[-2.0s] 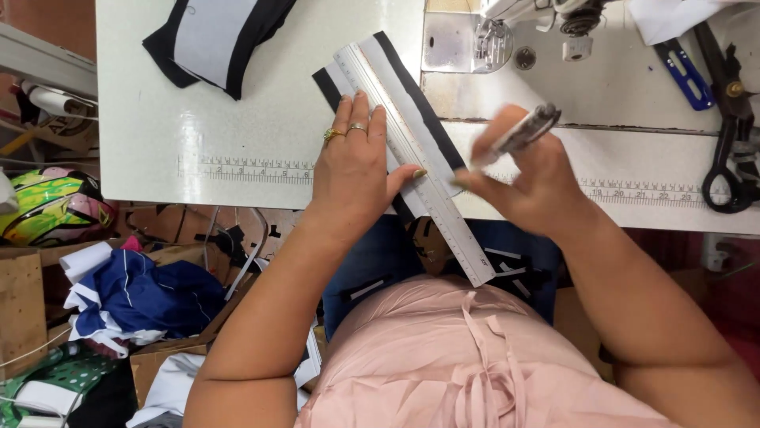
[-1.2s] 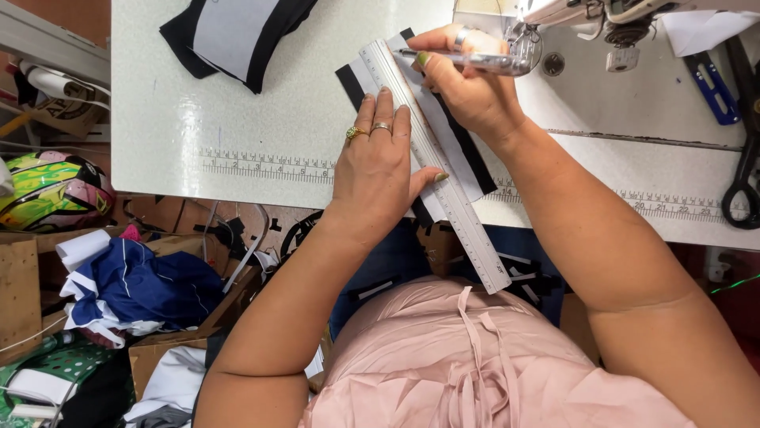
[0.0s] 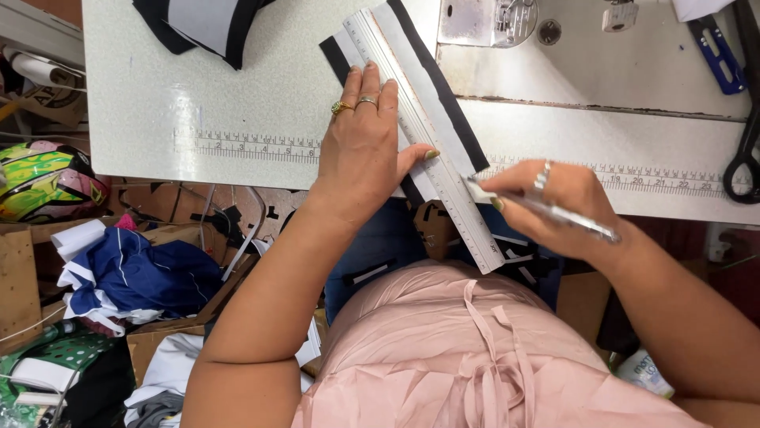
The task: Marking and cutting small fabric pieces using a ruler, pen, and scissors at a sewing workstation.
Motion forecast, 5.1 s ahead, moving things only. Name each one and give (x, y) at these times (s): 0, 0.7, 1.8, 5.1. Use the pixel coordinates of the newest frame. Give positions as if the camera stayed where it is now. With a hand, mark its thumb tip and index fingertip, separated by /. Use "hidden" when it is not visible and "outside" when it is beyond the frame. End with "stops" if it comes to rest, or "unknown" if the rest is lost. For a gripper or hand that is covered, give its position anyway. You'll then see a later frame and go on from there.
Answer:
metal ruler: (424, 140) (425, 143) (625, 119) (629, 112)
clear ballpoint pen: (546, 209) (447, 62) (664, 195) (679, 82)
black fabric piece with white interfacing: (204, 21) (204, 21) outside (422, 128)
left hand: (430, 156)/(389, 82) (428, 154)/(390, 84) outside (423, 85)/(447, 50)
right hand: (495, 193)/(484, 181) (415, 61)/(402, 47) (654, 205)/(642, 160) (703, 119)/(716, 79)

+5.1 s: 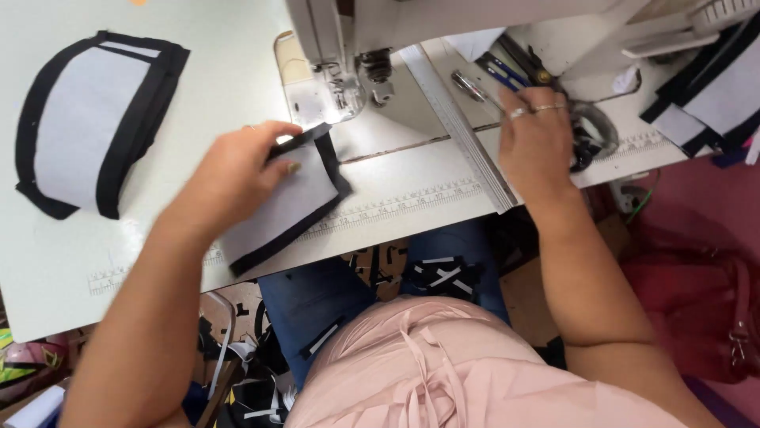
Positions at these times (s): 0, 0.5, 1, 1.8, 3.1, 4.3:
large black tailor scissors: (553, 95) (555, 97) (504, 152) (418, 245) (403, 248) (592, 140)
black fabric piece with white interfacing: (283, 200) (265, 196) (264, 204) (286, 216) (296, 223) (232, 223)
left hand: (283, 165)/(294, 134) (313, 191)/(305, 161) (313, 205)/(291, 170) (335, 222)/(300, 184) (350, 230)/(312, 192) (288, 216)/(272, 190)
right hand: (513, 118)/(504, 90) (579, 153)/(580, 94) unknown

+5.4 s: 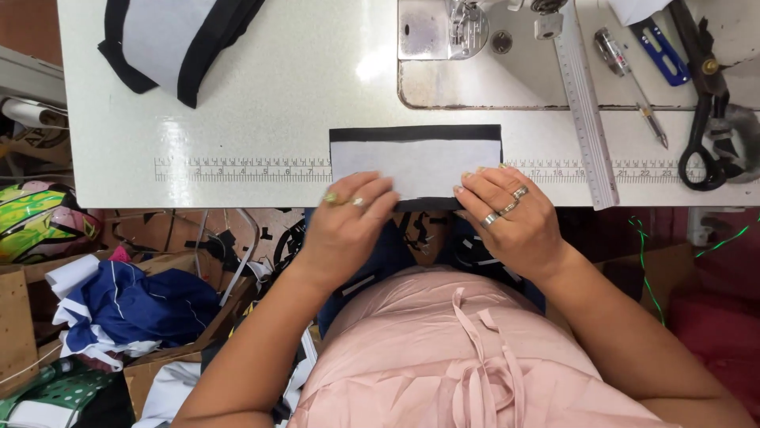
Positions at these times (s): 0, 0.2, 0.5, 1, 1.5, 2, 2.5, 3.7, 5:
black fabric piece with white interfacing: (416, 168) (417, 166) (416, 159) (417, 158) (417, 157) (417, 157) (419, 159) (430, 161) (428, 175)
left hand: (400, 202)/(405, 194) (369, 197)/(371, 189) (365, 167)/(363, 162) (366, 166)/(364, 162) (367, 159)/(406, 151) (363, 169)/(377, 146) (433, 238)/(397, 165) (401, 143)/(399, 148) (382, 168)/(378, 163)
right hand: (458, 203)/(457, 191) (469, 191)/(463, 188) (473, 163)/(466, 160) (473, 159)/(467, 157) (473, 159)/(468, 158) (422, 209)/(405, 176) (430, 208)/(410, 174) (457, 159)/(454, 149) (478, 167)/(474, 162)

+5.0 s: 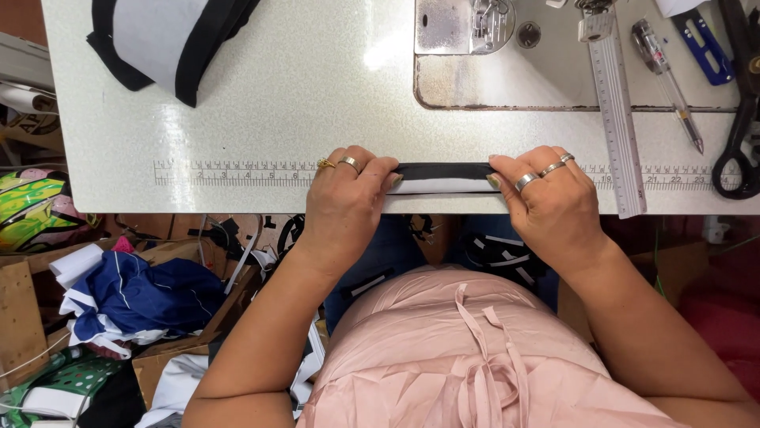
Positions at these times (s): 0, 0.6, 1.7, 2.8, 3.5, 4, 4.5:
metal ruler: (616, 111) (616, 111) (616, 111) (616, 111) (616, 111) (616, 111) (593, 116)
clear ballpoint pen: (667, 84) (667, 84) (667, 84) (667, 84) (667, 84) (655, 90) (606, 197)
black fabric piece with white interfacing: (443, 178) (431, 178) (437, 173) (435, 174) (450, 169) (403, 129) (377, 130)
left hand: (394, 171)/(390, 166) (396, 169)/(388, 165) (447, 245)/(449, 176) (410, 234)/(405, 178) (430, 181)/(410, 174) (376, 168)/(359, 154) (400, 180)/(391, 131)
right hand: (497, 170)/(493, 165) (462, 196)/(446, 167) (460, 220)/(450, 172) (475, 229)/(487, 168) (623, 151)/(656, 111) (662, 138)/(668, 111) (602, 218)/(628, 180)

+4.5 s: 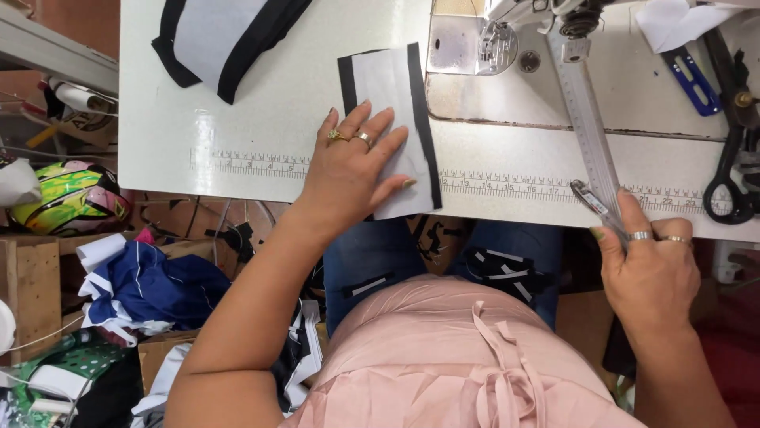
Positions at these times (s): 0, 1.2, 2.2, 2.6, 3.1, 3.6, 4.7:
metal ruler: (588, 131) (412, 159) (400, 153) (406, 150) (409, 151) (406, 157) (406, 157)
clear ballpoint pen: (602, 212) (527, 235) (446, 132) (454, 120) (456, 118) (450, 84) (424, 50)
left hand: (407, 178)/(402, 132) (395, 157)/(366, 100) (405, 169)/(370, 98) (409, 169)/(372, 96) stops
right hand: (598, 232)/(624, 198) (486, 261)/(469, 225) (452, 156)/(458, 159) (454, 153)/(454, 156) (455, 148)/(460, 160) (398, 80)/(399, 59) (389, 52)/(396, 73)

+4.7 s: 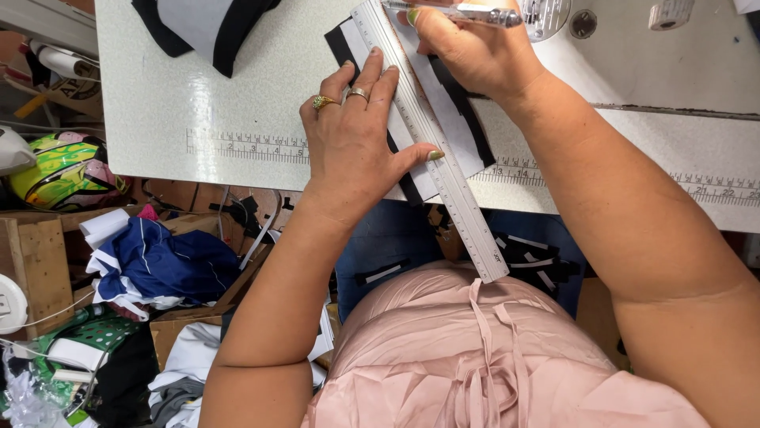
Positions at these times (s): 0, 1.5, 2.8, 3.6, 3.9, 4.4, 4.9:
metal ruler: (430, 140) (428, 137) (715, 90) stops
clear ballpoint pen: (457, 12) (557, 122) (502, 137) hidden hidden hidden (747, 98)
black fabric piece with white interfacing: (411, 97) (407, 98) (456, 100) outside outside outside outside
black fabric piece with white interfacing: (199, 24) (199, 24) outside (340, 93) (367, 145) (398, 125) (403, 132)
left hand: (436, 156)/(392, 73) (433, 151)/(390, 71) outside outside (391, 84)/(416, 68) (464, 138)/(485, 101) (462, 155)/(476, 102)
right hand: (415, 14)/(422, 41) (491, 143)/(482, 147) (500, 143)/(528, 112) outside outside outside (759, 142)/outside

